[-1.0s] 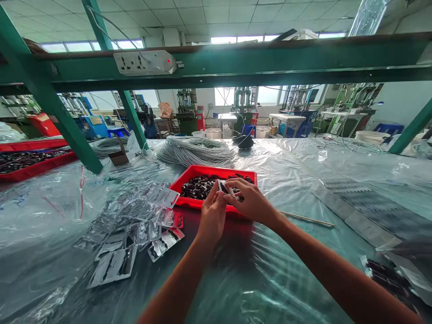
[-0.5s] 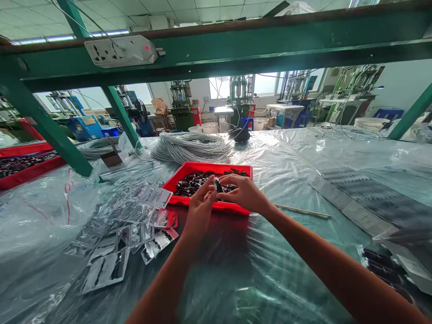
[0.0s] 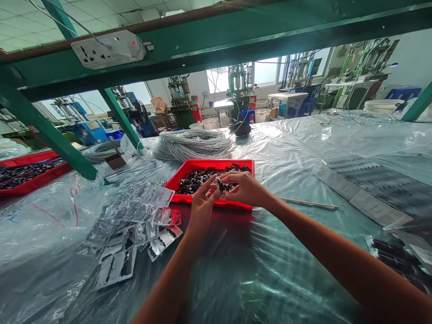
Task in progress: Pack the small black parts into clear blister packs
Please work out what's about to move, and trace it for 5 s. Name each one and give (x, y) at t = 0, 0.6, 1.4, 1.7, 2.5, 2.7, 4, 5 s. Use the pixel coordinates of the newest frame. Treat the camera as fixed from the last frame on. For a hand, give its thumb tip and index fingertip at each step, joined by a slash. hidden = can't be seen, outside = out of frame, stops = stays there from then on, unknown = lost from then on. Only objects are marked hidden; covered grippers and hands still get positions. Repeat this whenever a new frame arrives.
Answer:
silver-backed blister pack: (219, 185) (215, 184) (213, 185) (212, 185) (211, 189) (212, 185) (210, 182) hidden
small black part: hidden hidden hidden hidden (222, 186) (230, 174) hidden hidden
left hand: (223, 190)/(218, 176) (214, 189)/(210, 175) (217, 185)/(213, 181) (217, 186)/(213, 179) (223, 189)/(216, 183) (215, 186)/(210, 182) (219, 187)/(216, 187) (133, 182)/(113, 174)
right hand: (224, 193)/(217, 188) (226, 192)/(232, 194) (223, 193)/(214, 190) (221, 193)/(212, 185) (222, 191)/(217, 189) (232, 180)/(227, 174) (228, 183)/(224, 185) (251, 180)/(250, 180)

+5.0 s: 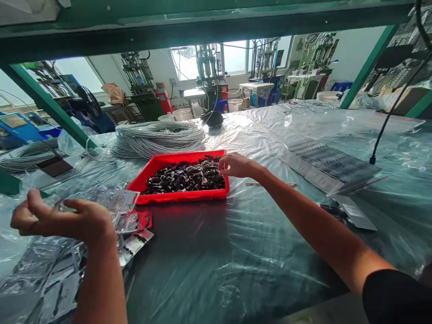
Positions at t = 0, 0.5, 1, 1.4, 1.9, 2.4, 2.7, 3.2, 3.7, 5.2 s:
silver-backed blister pack: (333, 212) (333, 212) (333, 212) (333, 212) (333, 212) (333, 212) (324, 212) (244, 203) (247, 211) (255, 214)
thin wooden stick: (271, 184) (276, 186) (280, 188) (285, 184) (319, 166) (373, 141) (383, 144) (345, 150) (294, 174) (281, 179)
left hand: (71, 191)/(37, 186) (204, 194)/(207, 182) (215, 170)/(210, 162) (195, 172)/(183, 165) (210, 166)/(208, 162) (321, 222)/(311, 202) (325, 223)/(319, 208) (237, 197)/(245, 207) (250, 220)/(249, 203) (261, 226)/(247, 208)
right hand: (223, 170)/(223, 170) (256, 186)/(254, 188) (254, 194)/(251, 197) (254, 197)/(251, 200) (268, 170)/(265, 172) (342, 130)/(319, 146) (352, 125)/(329, 141) (326, 129)/(311, 145) (284, 154)/(274, 170) (262, 170)/(274, 189)

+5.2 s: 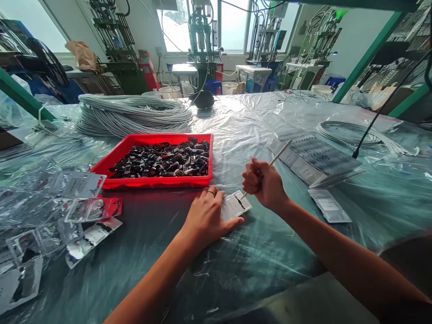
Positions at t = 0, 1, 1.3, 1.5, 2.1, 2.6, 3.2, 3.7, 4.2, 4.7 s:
silver-backed blister pack: (236, 204) (234, 211) (238, 214) (237, 217) (235, 209) (236, 212) (238, 211) (230, 193) (213, 184) (183, 175)
thin wooden stick: (265, 168) (248, 181) (246, 181) (248, 185) (263, 174) (253, 180) (249, 181) (251, 177) (253, 174) (253, 174)
small black part: hidden hidden hidden hidden hidden hidden hidden hidden (221, 182) (212, 143)
left hand: (241, 217)/(228, 198) (245, 216)/(232, 203) (248, 217)/(232, 203) (247, 215)/(232, 204) (241, 218)/(229, 203) (245, 218)/(231, 204) (245, 216)/(231, 202) (226, 186)/(224, 183) (219, 183)/(217, 181) (183, 168)/(187, 169)
right hand: (246, 158)/(257, 180) (227, 174)/(241, 194) (225, 181)/(244, 195) (224, 187)/(245, 200) (245, 162)/(256, 184) (235, 171)/(243, 192) (233, 172)/(248, 189) (236, 174)/(231, 165) (217, 190)/(215, 176) (215, 146)/(210, 138)

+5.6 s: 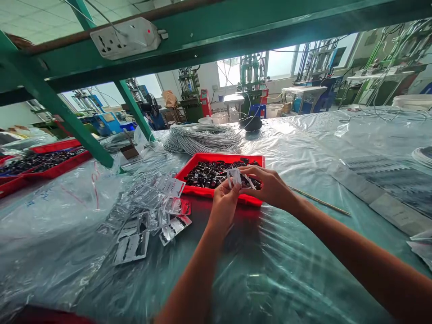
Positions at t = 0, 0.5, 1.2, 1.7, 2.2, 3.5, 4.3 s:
silver-backed blister pack: (238, 178) (240, 184) (231, 175) (227, 172) (229, 176) hidden hidden
silver-backed blister pack: (423, 249) (423, 249) (423, 249) (423, 249) (423, 249) outside (289, 228)
thin wooden stick: (317, 201) (317, 201) (317, 201) (317, 201) (317, 201) hidden (320, 190)
left hand: (245, 181)/(243, 180) (250, 185)/(246, 190) (231, 178)/(230, 178) (239, 176)/(234, 176) (238, 179)/(236, 175) (228, 177)/(219, 157) (289, 242)/(288, 218)
right hand: (240, 189)/(238, 173) (251, 194)/(242, 178) (244, 188)/(238, 172) (237, 184)/(233, 169) (247, 176)/(238, 173) outside (314, 164)/(321, 195)

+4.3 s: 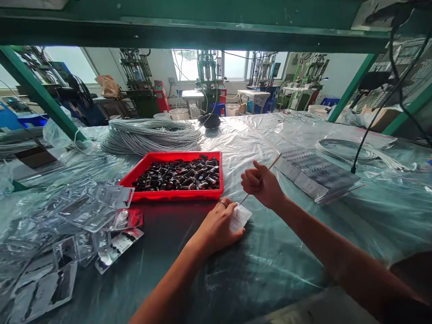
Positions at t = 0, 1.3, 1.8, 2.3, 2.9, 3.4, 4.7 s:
silver-backed blister pack: (238, 217) (244, 218) (243, 218) (243, 218) (246, 219) (248, 216) (245, 221)
thin wooden stick: (260, 179) (262, 191) (256, 192) (251, 191) (257, 194) (265, 185) (252, 192)
left hand: (242, 229)/(241, 208) (247, 229)/(236, 214) (250, 229)/(240, 213) (249, 229)/(240, 212) (251, 229)/(240, 214) (251, 234)/(236, 211) (249, 227)/(238, 217)
right hand: (252, 158)/(260, 183) (251, 178)/(260, 200) (239, 180)/(252, 201) (235, 181)/(246, 198) (234, 192)/(251, 203) (246, 180)/(263, 195) (231, 188)/(246, 201)

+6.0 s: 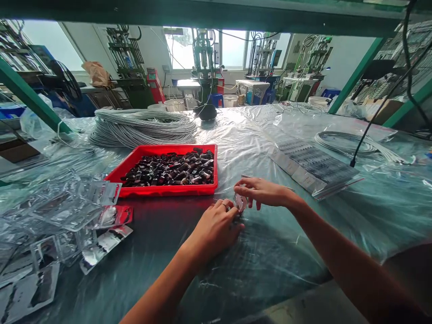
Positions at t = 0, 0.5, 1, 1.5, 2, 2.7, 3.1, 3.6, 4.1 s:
silver-backed blister pack: (240, 202) (238, 181) (205, 174) (173, 171) (180, 172) (172, 170) (175, 173) (170, 172) (165, 171)
left hand: (241, 226)/(241, 215) (230, 191)/(232, 197) (201, 180)/(206, 188) (179, 177)/(183, 185) (173, 176)/(176, 184) (175, 173)/(179, 172) (182, 175)/(184, 175) (169, 172)/(171, 174) (176, 177)/(168, 166)
right hand: (235, 190)/(238, 194) (240, 181)/(234, 174) (206, 184)/(200, 168) (175, 175)/(184, 172) (201, 163)/(205, 168) (179, 182)/(171, 166) (184, 181)/(179, 171) (193, 167)/(192, 156) (177, 182)/(173, 160)

